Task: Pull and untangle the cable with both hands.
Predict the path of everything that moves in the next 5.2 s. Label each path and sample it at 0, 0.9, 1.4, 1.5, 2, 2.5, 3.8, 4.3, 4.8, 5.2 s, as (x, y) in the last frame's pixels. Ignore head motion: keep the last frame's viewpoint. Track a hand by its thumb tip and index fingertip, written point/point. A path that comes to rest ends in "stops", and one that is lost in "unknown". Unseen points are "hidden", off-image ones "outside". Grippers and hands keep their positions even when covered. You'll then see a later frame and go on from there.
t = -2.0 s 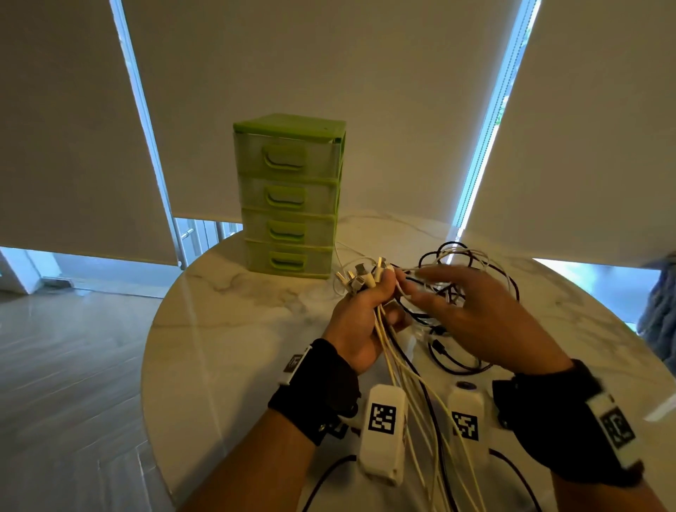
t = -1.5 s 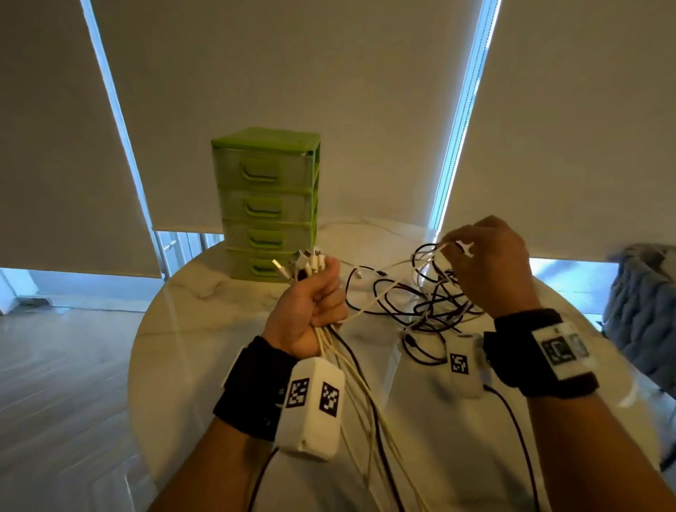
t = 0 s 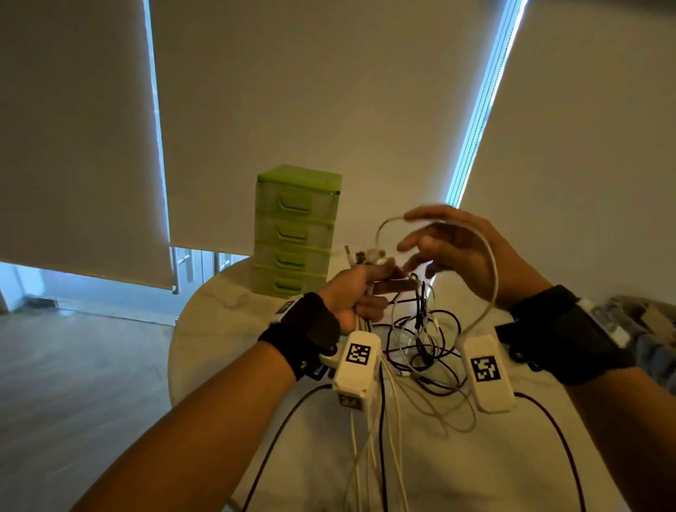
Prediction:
bundle of mostly white USB cables: (365, 329) (298, 286) (324, 301) (332, 305) (345, 362) (441, 481) (455, 468) outside outside outside
tangle of black and white cables: (423, 343) (426, 309) (419, 327) stops
white charging cable: (481, 241) (361, 263) (369, 299) (378, 318) (558, 435) outside hidden hidden hidden hidden
left hand: (393, 265)/(402, 279) (310, 212)/(313, 215) (359, 232)/(369, 239) (372, 241)/(383, 248) (384, 281)/(390, 305) (477, 397)/(490, 413) (449, 331)/(481, 379) (622, 472)/outside outside outside
right hand: (421, 237)/(402, 223) (477, 271)/(470, 262) (401, 269)/(389, 241) (397, 277)/(380, 252) (548, 397)/(544, 425) (474, 359)/(455, 350) outside/(404, 472) outside outside outside

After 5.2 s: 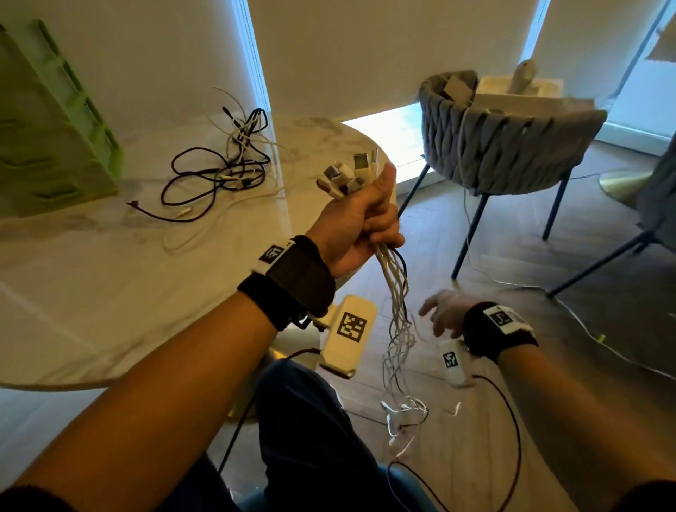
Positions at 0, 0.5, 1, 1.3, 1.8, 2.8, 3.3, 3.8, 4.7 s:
bundle of mostly white USB cables: (395, 280) (398, 295) (386, 296) (386, 306) (373, 295) (366, 293) (362, 282) (411, 243) (277, 256)
left hand: (394, 172)/(374, 213) (405, 229)/(418, 235) (399, 247)/(414, 245) (409, 250)/(406, 256) (414, 228)/(409, 238) (397, 236)/(396, 244) (404, 206)/(395, 225) (406, 157)/(368, 194) (270, 166)/(261, 176)
right hand: (430, 333)/(413, 311) (365, 194)/(351, 197) (354, 187)/(372, 194) (345, 168)/(380, 202) (371, 142)/(369, 186) (371, 162)/(357, 193) (414, 166)/(393, 172) (415, 224)/(421, 238) (169, 103)/(179, 143)

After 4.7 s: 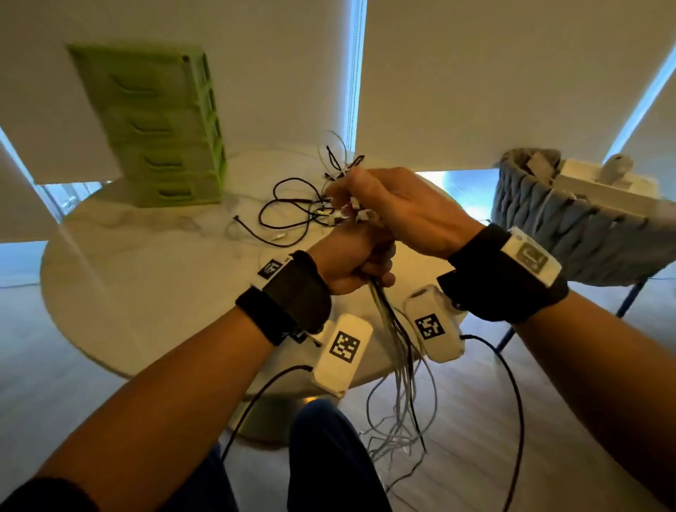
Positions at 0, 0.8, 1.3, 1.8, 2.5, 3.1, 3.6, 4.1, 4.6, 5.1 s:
bundle of mostly white USB cables: (389, 317) (287, 245) (277, 240) (263, 235) (262, 230) (259, 228) (245, 222) (245, 233) (264, 239) (192, 201)
tangle of black and white cables: (306, 203) (306, 203) (302, 187) (261, 145) (261, 145) (261, 145) (261, 145) (295, 165) (284, 171) (347, 161)
black USB cable: hidden hidden (300, 194) (266, 191) (272, 212) (273, 205) (262, 190) (277, 188) (312, 150) (214, 124)
left hand: (394, 226)/(390, 237) (266, 149)/(244, 182) (259, 165)/(274, 172) (250, 169)/(264, 169) (255, 178)/(266, 181) (265, 190)/(269, 190) (213, 146)/(229, 158) (233, 165)/(241, 150) (279, 174)/(293, 183) (159, 112)/(174, 122)
right hand: (345, 165)/(328, 193) (321, 192)/(326, 202) (314, 179)/(317, 188) (253, 175)/(267, 161) (222, 181)/(215, 167) (221, 159)/(218, 169) (283, 209)/(259, 182) (326, 138)/(317, 153) (287, 112)/(275, 110) (347, 153)/(355, 160)

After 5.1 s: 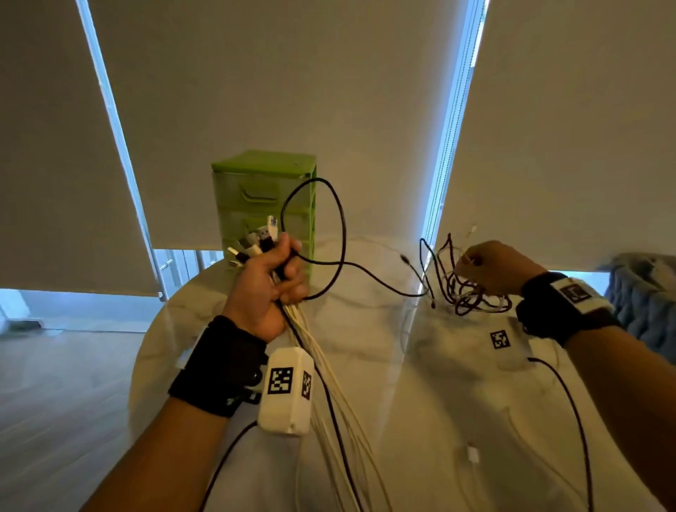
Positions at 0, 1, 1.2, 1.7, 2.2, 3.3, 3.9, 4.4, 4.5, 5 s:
bundle of mostly white USB cables: (300, 327) (333, 389) (365, 412) outside outside outside outside outside outside outside
tangle of black and white cables: (461, 283) (444, 314) stops
black USB cable: (336, 248) (398, 254) (525, 277) outside hidden hidden hidden hidden hidden hidden
left hand: (286, 235)/(299, 246) (379, 299)/(395, 312) (417, 302)/(434, 303) outside outside outside outside outside outside outside
right hand: (457, 269)/(465, 278) (420, 239)/(396, 253) (547, 270)/(530, 275) outside outside outside (675, 478)/(674, 498) outside outside outside

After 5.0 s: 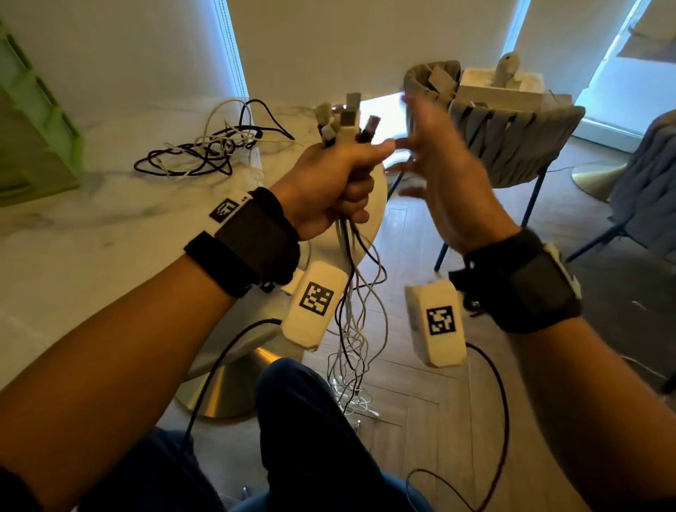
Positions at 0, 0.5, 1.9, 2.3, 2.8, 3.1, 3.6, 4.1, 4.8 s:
bundle of mostly white USB cables: (353, 264) (393, 245) (205, 287) (195, 282) (161, 270) (157, 257) (125, 212) (99, 209) (92, 219)
thin white charging cable: (283, 226) (283, 226) (283, 226) (283, 226) (283, 226) (265, 175) (89, 126) (126, 176) (109, 196)
left hand: (390, 151)/(374, 173) (404, 138)/(353, 171) (197, 182)/(198, 194) (197, 211)/(188, 204) (115, 152)/(93, 197) (96, 158)/(118, 174) (76, 133)/(98, 123) (73, 126)/(66, 161) (28, 111)/(51, 125)
right hand: (412, 108)/(384, 112) (417, 241)/(411, 253) (10, 159)/(94, 188) (18, 130)/(102, 182) (231, 285)/(251, 268) (233, 269)/(253, 261) (97, 121)/(100, 132) (80, 111)/(73, 108) (147, 199)/(111, 174)

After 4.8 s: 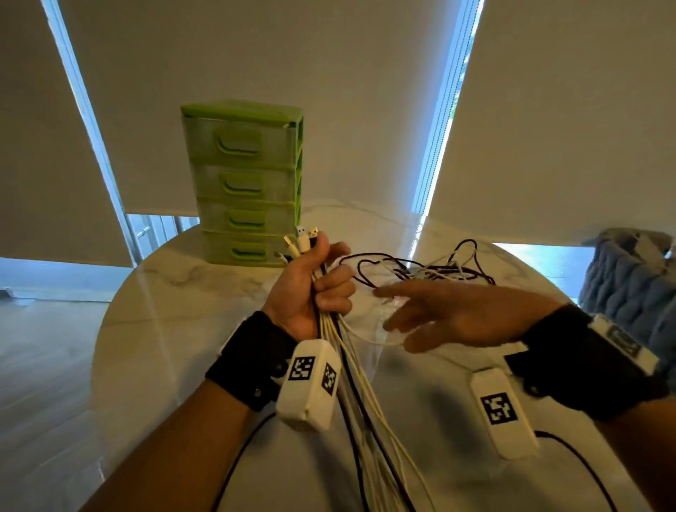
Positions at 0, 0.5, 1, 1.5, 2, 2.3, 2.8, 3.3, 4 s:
bundle of mostly white USB cables: (338, 343) (348, 345) (361, 348) (344, 340) (321, 323) (324, 331) (335, 327) (344, 341) (342, 317)
tangle of black and white cables: (428, 271) (428, 271) (428, 271) (428, 271) (393, 259) (384, 301) (381, 285) (403, 237) (370, 253)
thin white charging cable: (380, 342) (373, 260) (336, 318) (350, 291) (286, 305) (335, 306) (324, 293) (425, 244) (335, 216)
left hand: (333, 232)/(352, 253) (374, 253)/(391, 265) (380, 262)/(392, 266) (357, 254)/(372, 231) (324, 229)/(329, 195) (333, 239)/(347, 217) (347, 235)/(363, 235) (394, 268)/(378, 260) (332, 220)/(346, 222)
right hand: (395, 344)/(363, 298) (384, 230)/(374, 248) (388, 274)/(375, 214) (403, 229)/(402, 238) (435, 254)/(434, 245) (411, 252)/(399, 203) (382, 232)/(381, 243) (423, 150)/(407, 156) (399, 245)/(396, 249)

